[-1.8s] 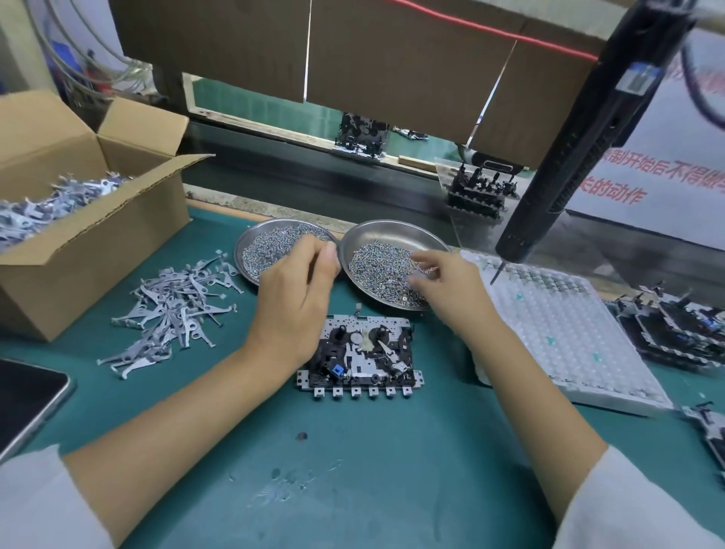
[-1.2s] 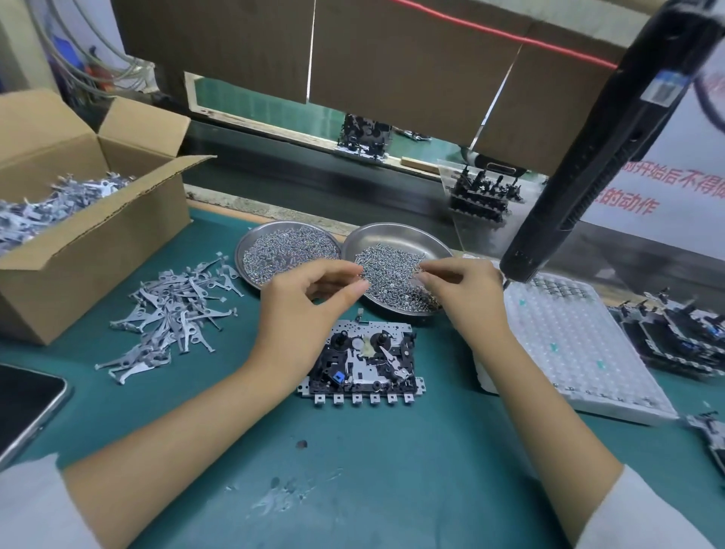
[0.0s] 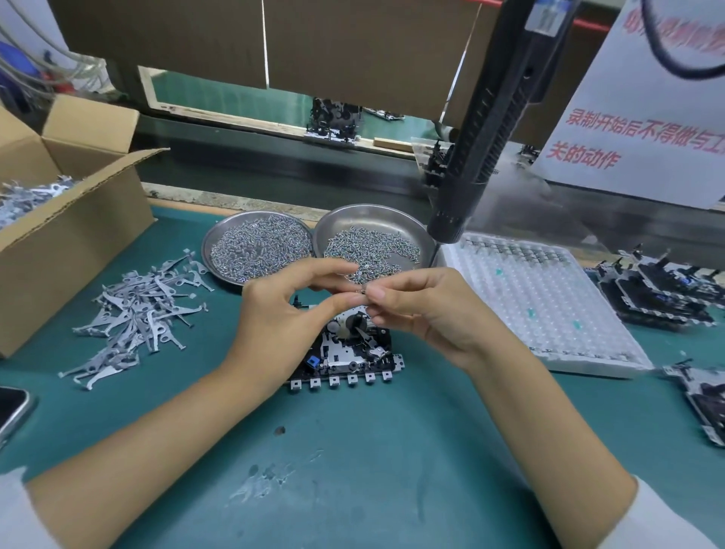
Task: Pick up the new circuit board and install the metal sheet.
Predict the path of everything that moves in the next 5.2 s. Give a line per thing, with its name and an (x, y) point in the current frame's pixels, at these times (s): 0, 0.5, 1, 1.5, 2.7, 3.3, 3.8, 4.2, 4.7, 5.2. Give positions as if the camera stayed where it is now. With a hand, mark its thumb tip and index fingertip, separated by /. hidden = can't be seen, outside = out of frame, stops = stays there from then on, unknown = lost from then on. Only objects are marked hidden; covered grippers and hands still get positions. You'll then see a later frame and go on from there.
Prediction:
small green and silver component: hidden hidden hidden hidden (554, 252) (389, 284) (381, 299) (381, 301) (381, 302) (368, 314)
left hand: (366, 296)/(358, 261) (376, 310)/(381, 276) (351, 272)/(351, 258) (345, 273)/(345, 260) (355, 286)/(355, 267) (371, 301)/(373, 279) (371, 304)/(374, 285) (373, 308)/(376, 293) (377, 311)/(382, 298) (374, 319)/(371, 285)
right hand: (369, 295)/(361, 295) (376, 311)/(378, 317) (555, 254)/(547, 250) (561, 255)/(530, 244) (568, 256)/(553, 258) (394, 291)/(386, 276) (381, 309)/(380, 281) (380, 312)/(382, 290) (380, 312)/(381, 291) (374, 319)/(367, 305)

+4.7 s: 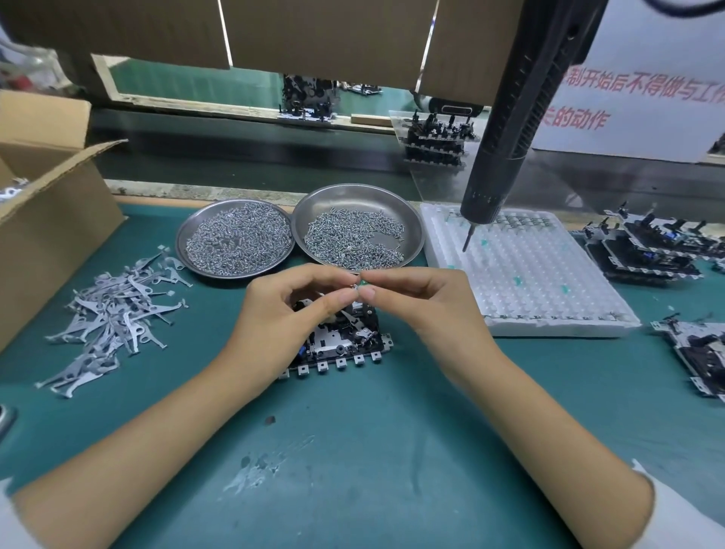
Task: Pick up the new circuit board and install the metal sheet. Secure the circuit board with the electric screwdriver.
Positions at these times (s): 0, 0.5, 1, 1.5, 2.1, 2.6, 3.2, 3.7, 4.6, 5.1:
black and silver circuit board mechanism: (340, 336) (340, 336) (340, 336) (318, 334) (316, 331) (317, 325) (297, 325) (295, 326) (305, 326) (314, 350)
black electric screwdriver: (527, 91) (527, 91) (527, 91) (527, 91) (527, 91) (464, 97) (430, 155) (434, 161) (442, 163) (510, 61)
small green and silver component: (360, 283) (348, 296) (324, 344) (324, 347) (330, 342) (333, 342) (322, 346) (323, 346) (327, 342) hidden
left hand: (356, 292)/(360, 279) (353, 301)/(348, 266) (280, 282)/(294, 282) (326, 360)/(328, 317) (332, 354)/(336, 326) (335, 356)/(336, 332) (331, 356)/(332, 337) (328, 356)/(328, 338) (332, 357)/(336, 326) (239, 267)/(261, 256)
right hand: (360, 293)/(360, 272) (355, 301)/(345, 287) (330, 352)/(322, 341) (332, 356)/(318, 339) (355, 315)/(341, 297) (408, 87)/(471, 51) (337, 185)/(367, 191) (333, 191)/(364, 189) (356, 201)/(387, 173) (262, 410)/(280, 387)

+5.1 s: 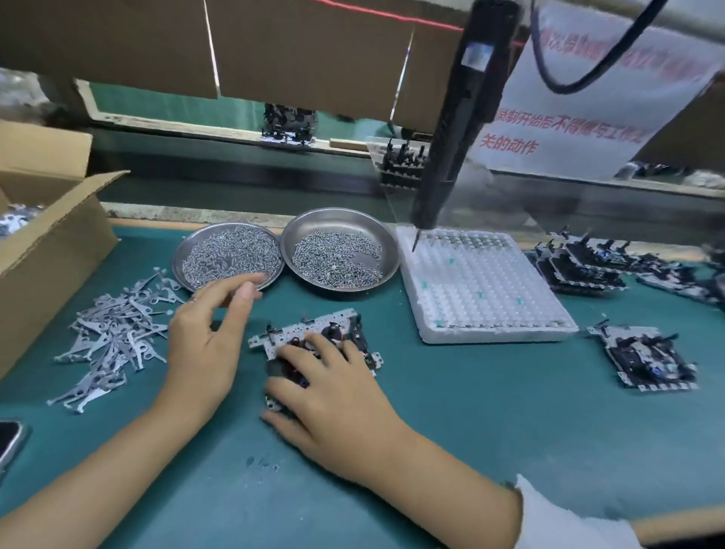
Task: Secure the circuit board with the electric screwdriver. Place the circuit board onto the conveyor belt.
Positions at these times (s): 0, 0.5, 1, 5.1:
black and silver circuit board mechanism: (317, 357) (552, 417) (654, 369) (613, 339)
black and silver circuit board mechanism: (404, 157) (404, 157) hidden (344, 173)
stack of two circuit board mechanisms: (401, 177) (401, 177) hidden (374, 185)
left hand: (249, 285)/(267, 275) (256, 291)/(270, 281) (274, 295)/(289, 287) (376, 158)/(368, 157)
right hand: (268, 412)/(281, 391) (523, 460)/(509, 426) (630, 390)/(613, 359) (358, 263)/(356, 245)

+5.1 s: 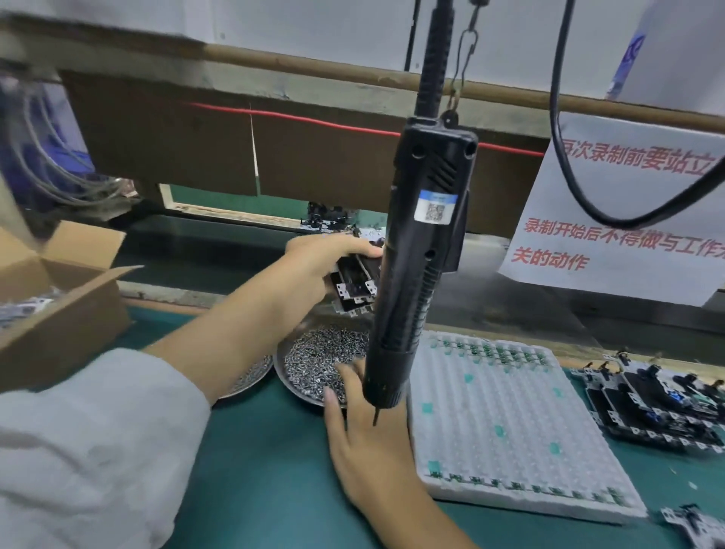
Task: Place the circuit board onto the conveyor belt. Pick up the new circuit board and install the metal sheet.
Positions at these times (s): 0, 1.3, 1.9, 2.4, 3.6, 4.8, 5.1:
black and silver circuit board mechanism: (357, 266) (200, 459) (204, 451) (212, 461) outside outside outside
stack of two circuit board mechanisms: (357, 294) (106, 548) (112, 544) stops
small flat metal sheet lever: hidden hidden hidden hidden (77, 400) (292, 516) (288, 537)
left hand: (362, 265)/(351, 265) (139, 497)/(197, 375) outside/(189, 371) (194, 512)/(179, 359) (105, 392)/(103, 364) (293, 548)/(290, 449) (303, 523)/(307, 519)
right hand: (323, 385)/(337, 356) (236, 515)/(249, 414) (247, 490)/(264, 410) (236, 513)/(258, 436) outside/(291, 538) (296, 532)/(284, 533) (289, 541)/(292, 522)

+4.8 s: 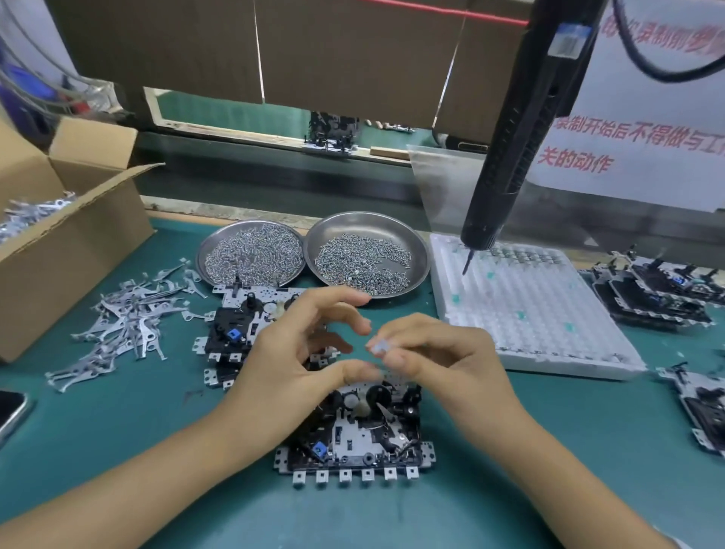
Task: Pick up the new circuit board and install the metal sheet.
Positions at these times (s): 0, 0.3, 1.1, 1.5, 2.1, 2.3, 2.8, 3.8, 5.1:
black and silver circuit board mechanism: (356, 430) (356, 430) (356, 430) (356, 430) (354, 436) (360, 433) (386, 398) (397, 407) (392, 405)
small flat metal sheet lever: (378, 349) (369, 373) (367, 406) (354, 439) (353, 457) (369, 456) (397, 428) stops
left hand: (383, 370)/(373, 296) (387, 355)/(384, 359) (364, 411)/(364, 400) (351, 448)/(351, 434) (347, 459)/(348, 440) (364, 462)/(367, 441) (391, 421)/(401, 403) (395, 421)/(411, 396) (268, 279)/(270, 265)
right hand: (382, 361)/(374, 360) (368, 379)/(367, 367) (366, 412)/(355, 393) (364, 433)/(352, 425) (366, 469)/(365, 443) (380, 452)/(382, 446) (409, 424)/(405, 421) (417, 417)/(416, 417) (385, 284)/(377, 281)

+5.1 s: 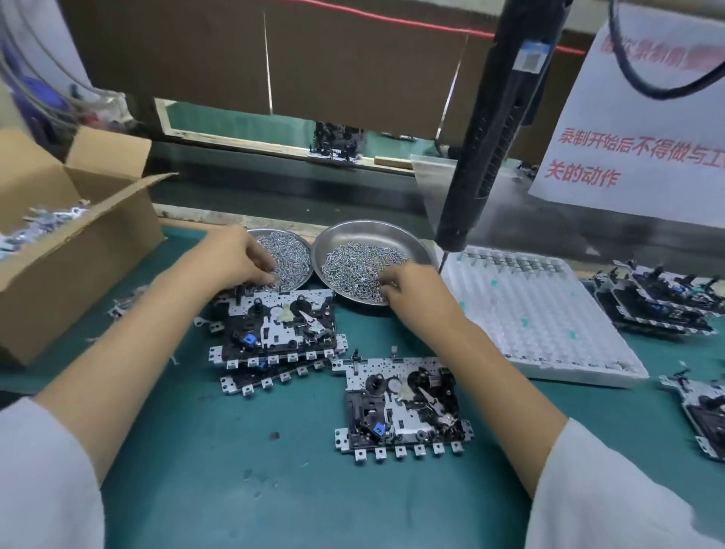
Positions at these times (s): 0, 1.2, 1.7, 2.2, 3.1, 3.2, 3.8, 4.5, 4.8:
left hand: (276, 281)/(277, 268) (388, 307)/(391, 295) (396, 325)/(398, 313) (387, 303)/(389, 291) (396, 313)/(398, 298) (398, 315)/(397, 300) (398, 317)/(403, 298) (394, 310)/(403, 289) (387, 310)/(395, 294)
right hand: (390, 287)/(382, 283) (391, 276)/(382, 267) (394, 271)/(394, 256) (404, 298)/(408, 277) (403, 301)/(407, 287) (403, 300)/(407, 287) (398, 299)/(401, 283) (402, 299)/(396, 300) (544, 270)/(526, 266)

